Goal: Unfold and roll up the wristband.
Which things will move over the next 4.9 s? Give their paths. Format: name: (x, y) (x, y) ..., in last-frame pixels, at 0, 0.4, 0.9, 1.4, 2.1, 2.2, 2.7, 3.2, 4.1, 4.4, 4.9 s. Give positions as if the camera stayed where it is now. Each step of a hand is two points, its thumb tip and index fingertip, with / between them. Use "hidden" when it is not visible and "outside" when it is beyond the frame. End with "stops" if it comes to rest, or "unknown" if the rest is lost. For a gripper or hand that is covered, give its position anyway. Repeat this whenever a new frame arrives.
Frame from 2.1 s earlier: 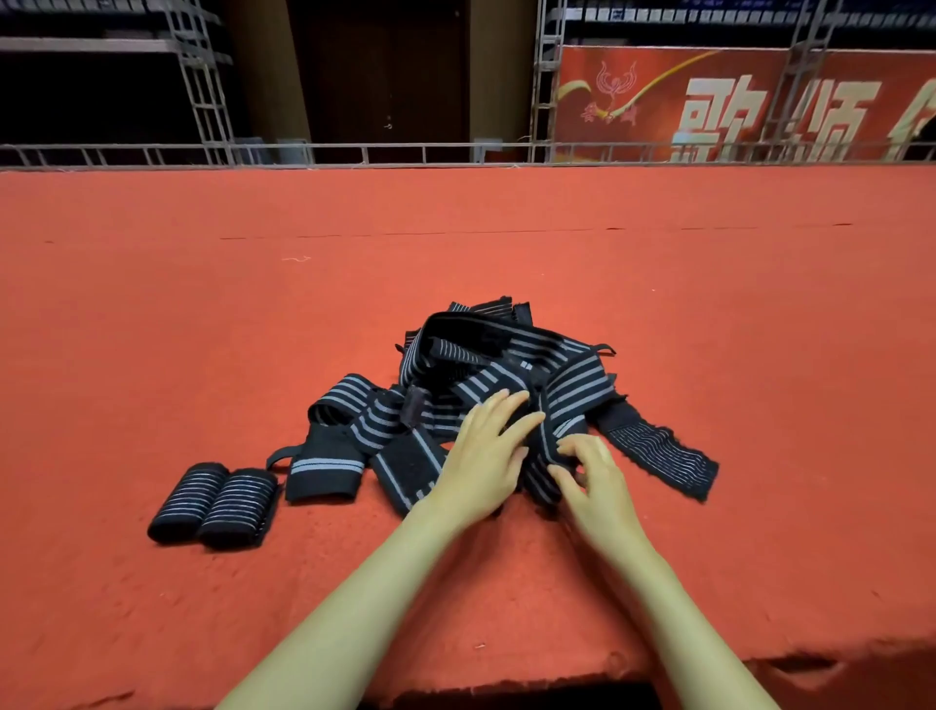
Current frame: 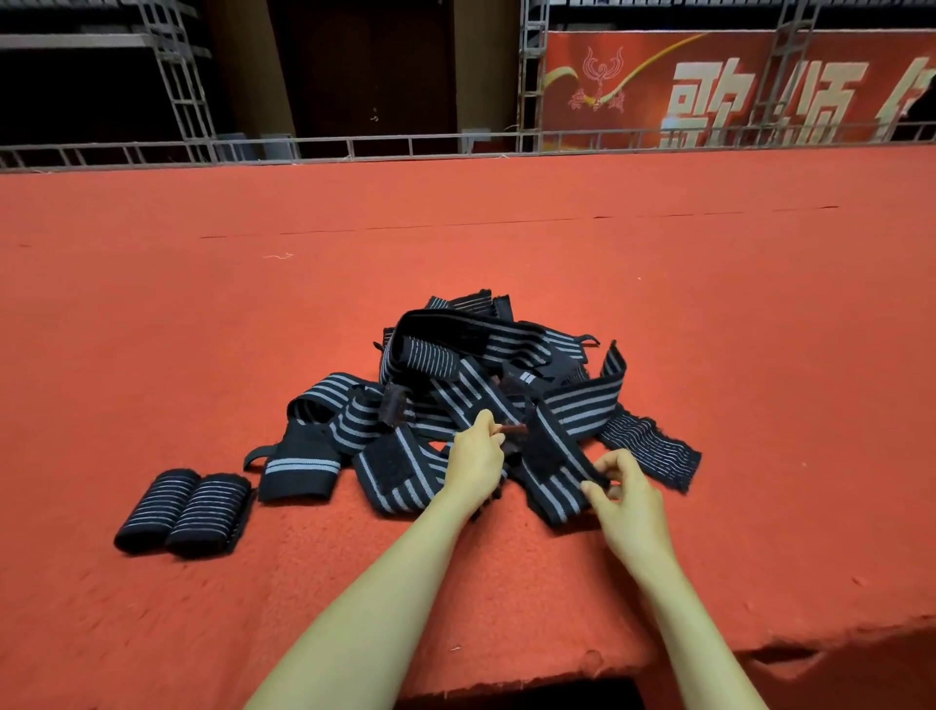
black wrist wrap with grey stripes: (553, 457) (578, 474) (604, 497) (627, 512) (691, 510) (683, 510) (601, 527) (558, 527) (532, 546) (468, 577) (458, 601)
left hand: (490, 432)/(492, 441) (471, 436)/(478, 435) (482, 436)/(483, 439) (487, 438)/(484, 444) (490, 442)/(490, 439) (499, 448)/(495, 440) (525, 522)/(543, 495) (470, 541)/(514, 507) (453, 518)/(439, 559) (299, 518)/(311, 528) (282, 598)/(255, 573)
right hand: (586, 489)/(595, 476) (612, 515)/(624, 505) (641, 551)/(654, 542) (681, 564)/(694, 555) (743, 583)/(759, 561) (707, 577)/(720, 547) (570, 576)/(577, 537) (551, 556)/(544, 480) (527, 551)/(534, 543) (541, 566)/(547, 564) (554, 599)/(559, 584)

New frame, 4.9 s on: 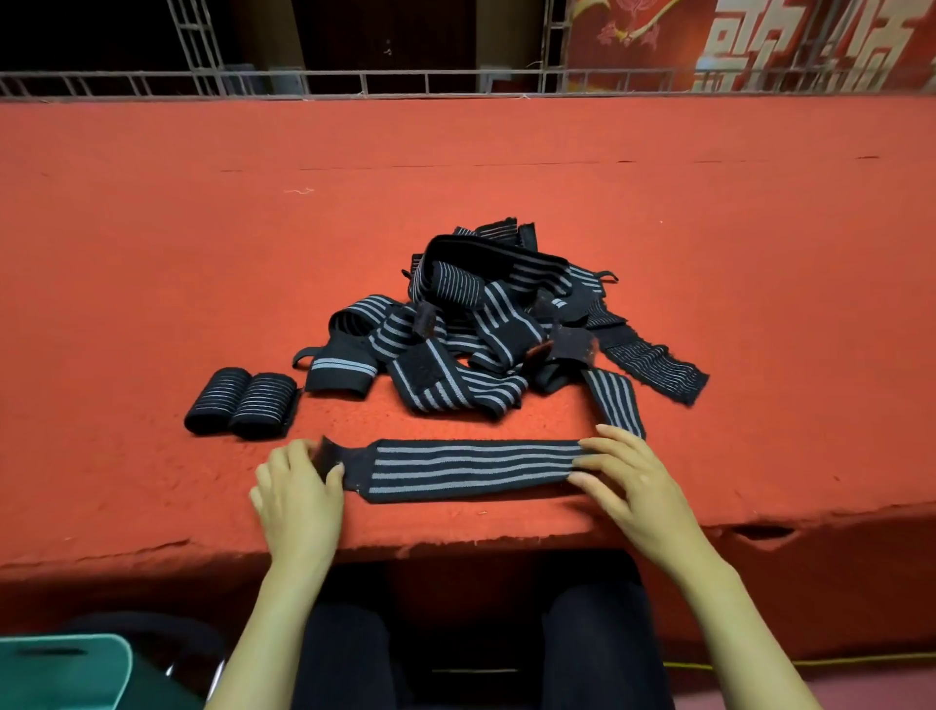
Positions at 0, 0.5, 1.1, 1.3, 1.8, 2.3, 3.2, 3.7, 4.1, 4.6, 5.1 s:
black wrist wrap with grey stripes: (490, 467) (541, 464) (545, 456) stops
black wrist wrap with grey stripes: (430, 376) (430, 376) (430, 376) (430, 376) (445, 373) (444, 379) (483, 333) (458, 330) (431, 321) (440, 326) (449, 324)
left hand: (332, 471)/(308, 450) (465, 489)/(442, 442) (460, 468)/(441, 434) (471, 466)/(471, 444) (445, 370)/(420, 338) (434, 340)/(425, 345) (482, 361)/(460, 335) (428, 324)/(409, 311) (391, 341)/(400, 332) (496, 330)/(490, 292) (434, 318)/(435, 322)
right hand: (570, 473)/(573, 469) (672, 471)/(681, 441) (660, 453)/(665, 440) (577, 450)/(579, 442) (456, 369)/(457, 342) (455, 388)/(451, 355) (510, 349)/(514, 319) (542, 325)/(538, 330) (552, 269)/(552, 276) (496, 297)/(496, 304) (523, 361)/(517, 332)

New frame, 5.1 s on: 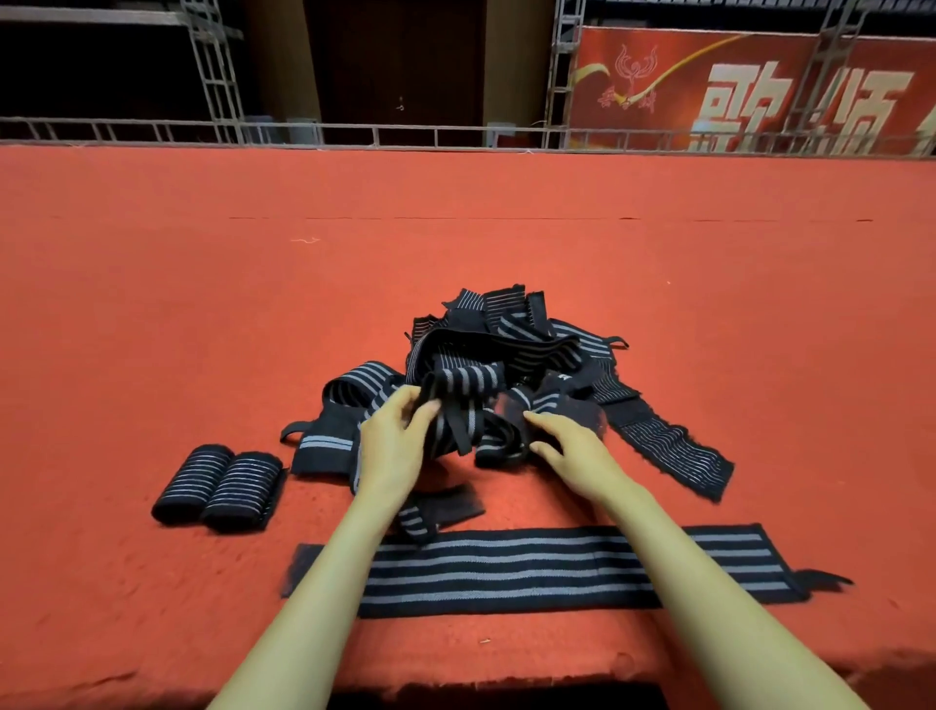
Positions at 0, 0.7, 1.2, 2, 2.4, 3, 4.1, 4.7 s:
black wrist wrap with grey stripes: (453, 410) (483, 410) (505, 448) (500, 490) (493, 474) (527, 492) (502, 501) (524, 514)
black striped wrap with velcro tab: hidden hidden hidden (506, 422) (506, 420) (474, 391) (458, 432) (458, 432)
left hand: (437, 402)/(438, 408) (416, 433)/(411, 426) (425, 429)/(432, 444) (509, 464)/(499, 443) (491, 427)/(475, 438) (441, 385)/(430, 390) (386, 562)/(383, 564) (368, 579)/(350, 592)
right hand: (532, 445)/(525, 411) (583, 373)/(575, 351) (636, 409)/(633, 390) (555, 466)/(547, 446) (538, 474)/(539, 463) (579, 457)/(577, 454) (618, 450)/(607, 446) (604, 480)/(600, 475)

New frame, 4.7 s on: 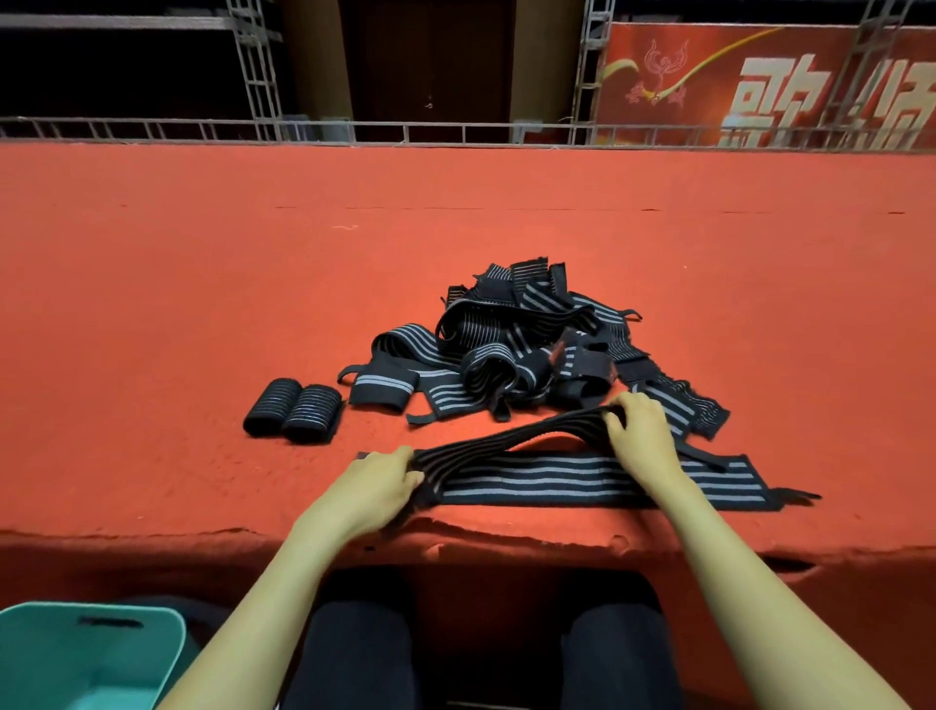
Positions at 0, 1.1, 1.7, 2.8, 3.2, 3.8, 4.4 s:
black wrist wrap with grey stripes: (541, 429) (559, 418) (553, 402) (541, 458) stops
left hand: (417, 468)/(403, 476) (408, 503)/(402, 495) (410, 522)/(393, 514) (373, 451)/(366, 442) (379, 454)/(367, 445) (381, 446)/(366, 431) (397, 453)/(369, 431)
right hand: (610, 413)/(607, 410) (489, 455)/(479, 400) (442, 426)/(446, 415) (631, 445)/(653, 417) (657, 458)/(675, 438) (665, 476)/(676, 470) (537, 486)/(542, 432)

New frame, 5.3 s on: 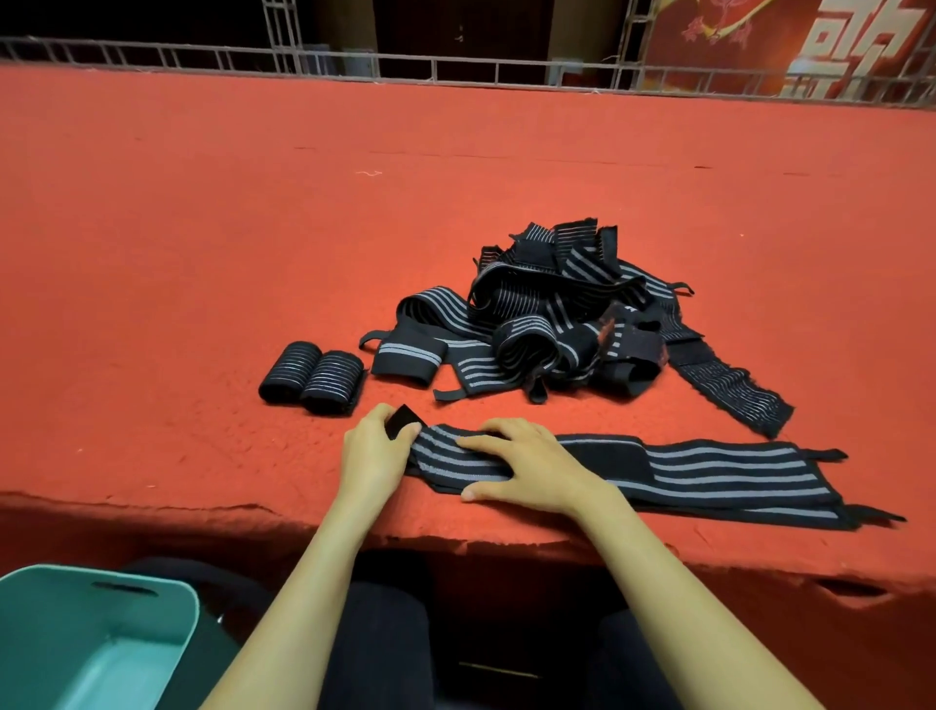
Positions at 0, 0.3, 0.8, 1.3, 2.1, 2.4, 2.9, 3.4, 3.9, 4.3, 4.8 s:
black wrist wrap with grey stripes: (643, 508) (643, 508) (643, 508) (656, 490) (694, 497) (710, 498) (717, 499) (697, 499) (682, 491) (694, 497) (568, 482)
black wrist wrap with grey stripes: (607, 463) (613, 463) (606, 465) (612, 465) (628, 467) (635, 464) (644, 466) (619, 462) (536, 457) stops
left hand: (414, 420)/(405, 428) (411, 423)/(403, 428) (396, 429)/(375, 460) (416, 441)/(401, 428) (444, 448)/(450, 437) (473, 460)/(481, 440) (481, 460)/(461, 438) (464, 447)/(455, 425) (495, 457)/(483, 430) (466, 463)/(457, 424) (489, 446)/(462, 419)
right hand: (463, 491)/(458, 436) (476, 491)/(467, 437) (453, 492)/(436, 440) (466, 488)/(442, 464) (519, 476)/(509, 444) (523, 493)/(511, 443) (530, 493)/(523, 443) (501, 494)/(497, 440) (505, 488)/(516, 425) (526, 491)/(536, 428) (578, 497)/(577, 431)

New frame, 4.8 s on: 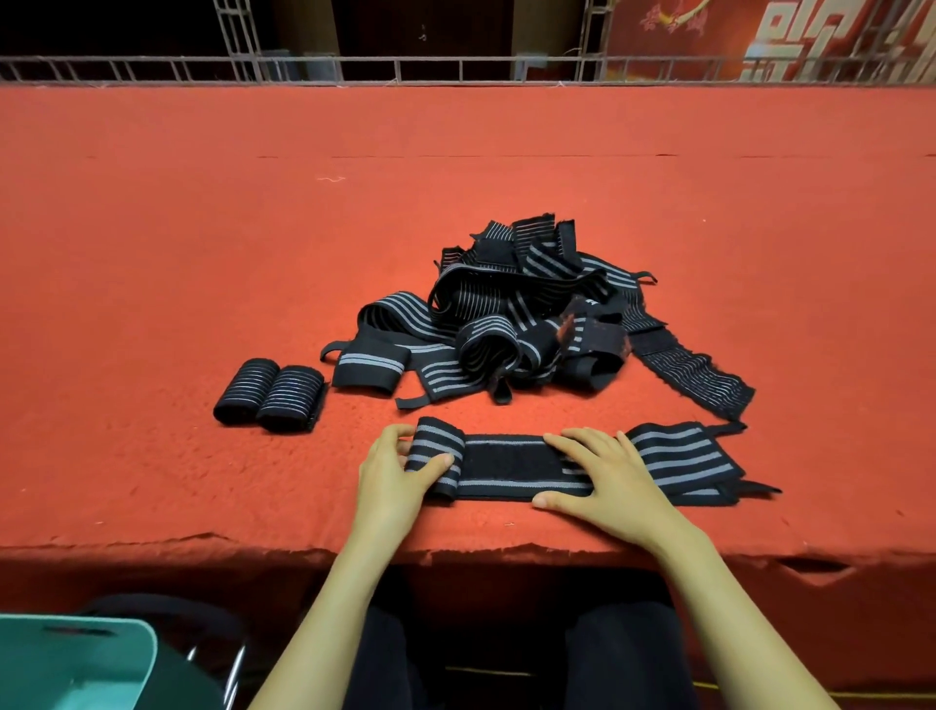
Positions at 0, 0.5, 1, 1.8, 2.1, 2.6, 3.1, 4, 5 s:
black wrist wrap with grey stripes: (512, 490) (543, 489) (535, 482) (422, 458) (469, 456) (457, 455) (473, 447) (539, 449) (518, 420)
black wrist wrap with grey stripes: (500, 463) (530, 458) (523, 459) (407, 441) (453, 441) (450, 443) (467, 437) (540, 440) (520, 416)
left hand: (451, 453)/(423, 427) (533, 456)/(517, 424) (520, 463)/(494, 422) (395, 450)/(374, 412) (464, 449)/(451, 408) (447, 445)/(423, 415) (476, 446)/(442, 424) (537, 435)/(519, 412) (555, 435)/(530, 395)
right hand: (539, 499)/(541, 430) (543, 498)/(543, 431) (553, 508)/(554, 438) (471, 482)/(477, 425) (498, 481)/(505, 423) (497, 484)/(506, 424) (507, 482)/(512, 425) (573, 485)/(583, 426) (558, 440)/(548, 430)

